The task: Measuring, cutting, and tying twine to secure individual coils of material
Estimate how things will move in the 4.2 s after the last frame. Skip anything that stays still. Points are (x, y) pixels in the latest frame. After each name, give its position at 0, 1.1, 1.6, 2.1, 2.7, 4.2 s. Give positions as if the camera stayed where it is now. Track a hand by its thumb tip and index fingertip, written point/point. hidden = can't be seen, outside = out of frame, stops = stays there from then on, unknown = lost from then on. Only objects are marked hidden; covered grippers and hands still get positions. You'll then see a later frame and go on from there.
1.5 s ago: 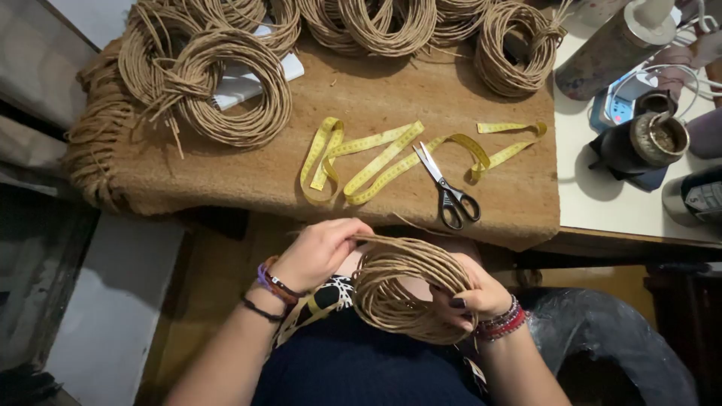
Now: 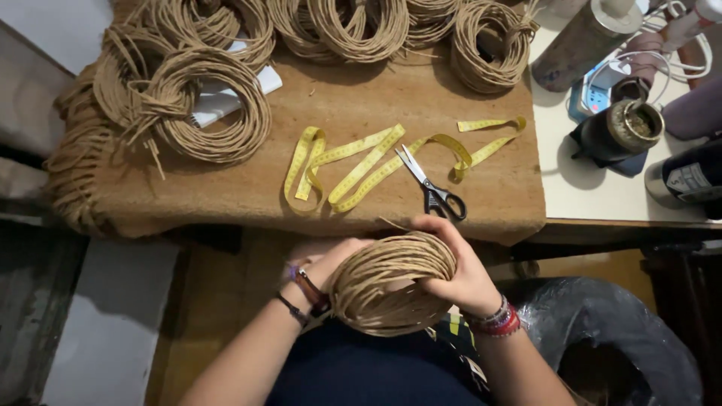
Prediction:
coil of brown twine: (393, 283) (409, 261) (396, 293) (407, 258) (410, 258) (386, 248)
left hand: (388, 263)/(393, 260) (357, 285)/(364, 278) (389, 228)/(387, 228) (367, 269)/(382, 264) (418, 290)/(413, 311) (391, 284)/(391, 287)
right hand: (421, 281)/(416, 216) (429, 274)/(429, 237) (424, 295)/(400, 221) (437, 251)/(426, 230) (442, 272)/(449, 228) (419, 262)/(409, 221)

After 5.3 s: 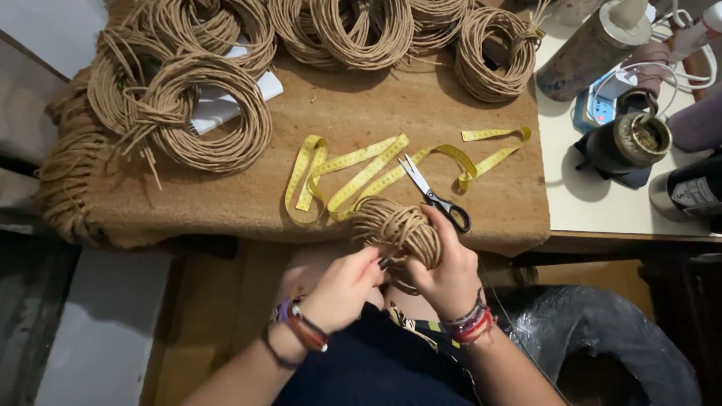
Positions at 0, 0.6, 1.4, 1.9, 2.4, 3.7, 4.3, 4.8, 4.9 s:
coil of brown twine: (396, 235) (384, 189) (415, 192) (415, 190) (410, 190) (419, 185) (417, 191) stops
left hand: (386, 261)/(388, 265) (393, 235)/(393, 226) (403, 169)/(411, 165) (410, 141)/(421, 140) (427, 155)/(432, 152) (426, 139)/(424, 109) (449, 159)/(464, 147) (466, 172)/(471, 170) (471, 172)/(475, 171)
right hand: (416, 257)/(423, 203) (412, 205)/(402, 174) (427, 206)/(419, 197) (436, 183)/(423, 194) (443, 177)/(426, 194) (444, 169)/(423, 157) (449, 192)/(440, 208) (457, 193)/(444, 189) (462, 197)/(451, 193)

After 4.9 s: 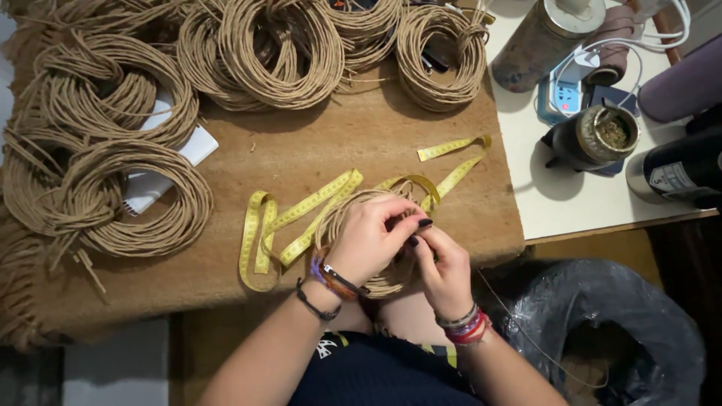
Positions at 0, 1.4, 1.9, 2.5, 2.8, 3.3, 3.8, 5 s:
coil of brown twine: (368, 244) (375, 248) (378, 248) (380, 249) (382, 249) (386, 252) stops
left hand: (419, 218)/(424, 214) (404, 209)/(398, 201) (392, 211)/(408, 202) (389, 213)/(394, 196) (390, 212)/(388, 199) (391, 218)/(401, 202) (394, 222)/(403, 194) (392, 220)/(401, 204)
right hand: (418, 237)/(408, 232) (418, 233)/(428, 235) (419, 225)/(426, 225) (421, 219)/(430, 221) (415, 220)/(424, 221) (422, 224)/(430, 224) (418, 220)/(425, 221) (416, 219)/(422, 213)

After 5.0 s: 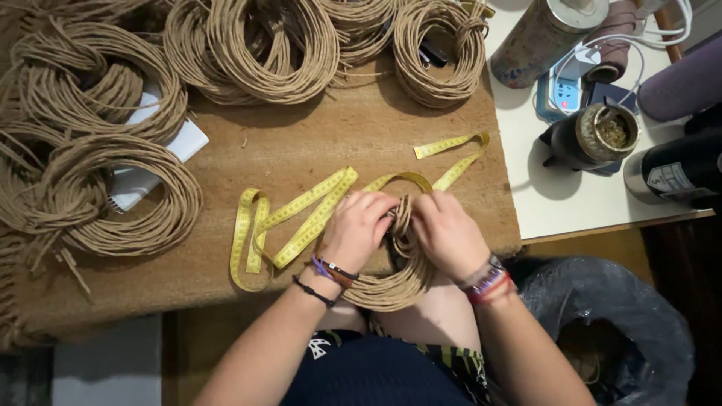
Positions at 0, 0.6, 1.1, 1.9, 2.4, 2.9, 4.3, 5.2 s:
coil of brown twine: (381, 254) (387, 139) (360, 47) stops
yellow measuring tape: (316, 205) (316, 205) (316, 205) (316, 205) (324, 213) (322, 208) (356, 219) (356, 225)
single strand of brown twine: hidden hidden hidden (487, 330) (386, 293) (373, 292) (407, 339) (391, 361)
left hand: (388, 219)/(397, 203) (369, 213)/(372, 181) (357, 242)/(381, 223) (339, 305)/(358, 300) (260, 269)/(272, 256) (264, 250)/(260, 241) (351, 327)/(379, 293) (360, 346)/(379, 325)
right hand: (412, 218)/(419, 212) (426, 153)/(440, 114) (425, 230)/(419, 206) (381, 305)/(369, 293) (389, 297)/(380, 301) (371, 293)/(366, 290) (398, 336)/(395, 332) (376, 344)/(381, 345)

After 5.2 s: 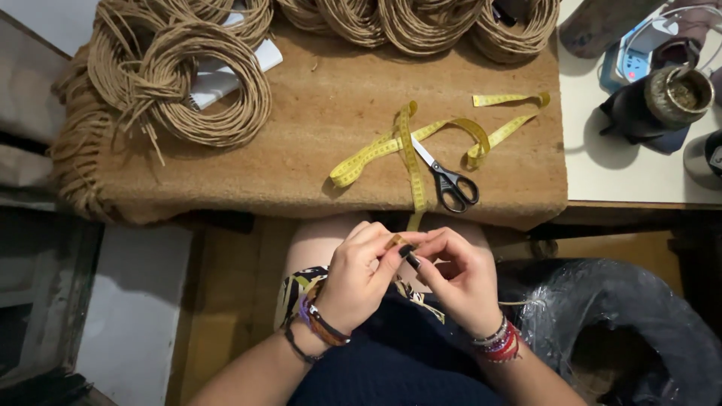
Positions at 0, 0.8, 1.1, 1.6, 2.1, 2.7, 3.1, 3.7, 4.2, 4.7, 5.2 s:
yellow measuring tape: (408, 152) (380, 218) (399, 206) (412, 166) (423, 133) (403, 146) (421, 148) (409, 142) (417, 144) (395, 138) (391, 135)
single strand of brown twine: (429, 271) (380, 215) (398, 205) (406, 161) (332, 172) (348, 138) (293, 153) (380, 144) (392, 138) (392, 128) (388, 128)
left hand: (405, 245)/(423, 235) (268, 184)/(292, 194) (342, 185)/(331, 130) (343, 149)/(343, 154) (418, 163)/(416, 162) (330, 138)/(330, 139) (417, 147)/(421, 147) (365, 146)/(369, 112) (377, 137)/(379, 140) (343, 129)/(342, 129) (382, 130)/(381, 133)
right hand: (414, 258)/(418, 262) (464, 245)/(459, 245) (448, 225)/(447, 230) (472, 179)/(469, 175) (433, 171)/(430, 167) (467, 150)/(466, 145) (434, 151)/(432, 146) (453, 140)/(450, 132) (461, 139)/(455, 130) (444, 138)/(436, 136) (401, 131)/(395, 124)

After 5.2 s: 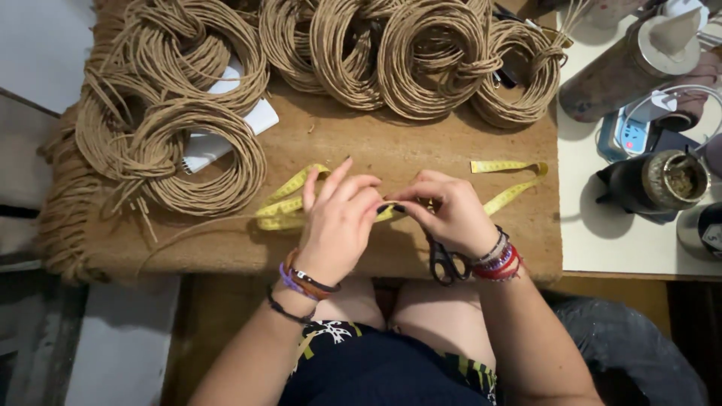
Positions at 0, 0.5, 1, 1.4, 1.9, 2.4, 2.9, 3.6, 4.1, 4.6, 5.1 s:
yellow measuring tape: (389, 211) (376, 167) (387, 199) (384, 211) (386, 208) (391, 200) (394, 194) (369, 216) stops
single strand of brown twine: (386, 203) (376, 154) (374, 207) (380, 198) (386, 197) (389, 190) (392, 184) (443, 212) (441, 279) (426, 352) (397, 360)
left hand: (380, 206)/(378, 206) (322, 172)/(322, 178) (371, 208)/(370, 201) (336, 198)/(330, 199) (318, 200)/(313, 199) (327, 201)/(321, 204) (338, 198)/(332, 196) (436, 216)/(436, 217) (435, 278)/(443, 279) (434, 345)/(442, 345) (372, 348)/(345, 300)
right hand: (399, 208)/(393, 200) (433, 165)/(429, 139) (386, 206)/(368, 167) (428, 208)/(421, 215) (452, 206)/(445, 204) (449, 187)/(446, 177) (454, 180)/(453, 173) (451, 210)/(448, 200) (447, 291)/(426, 282) (431, 352)/(411, 352) (469, 369)/(457, 364)

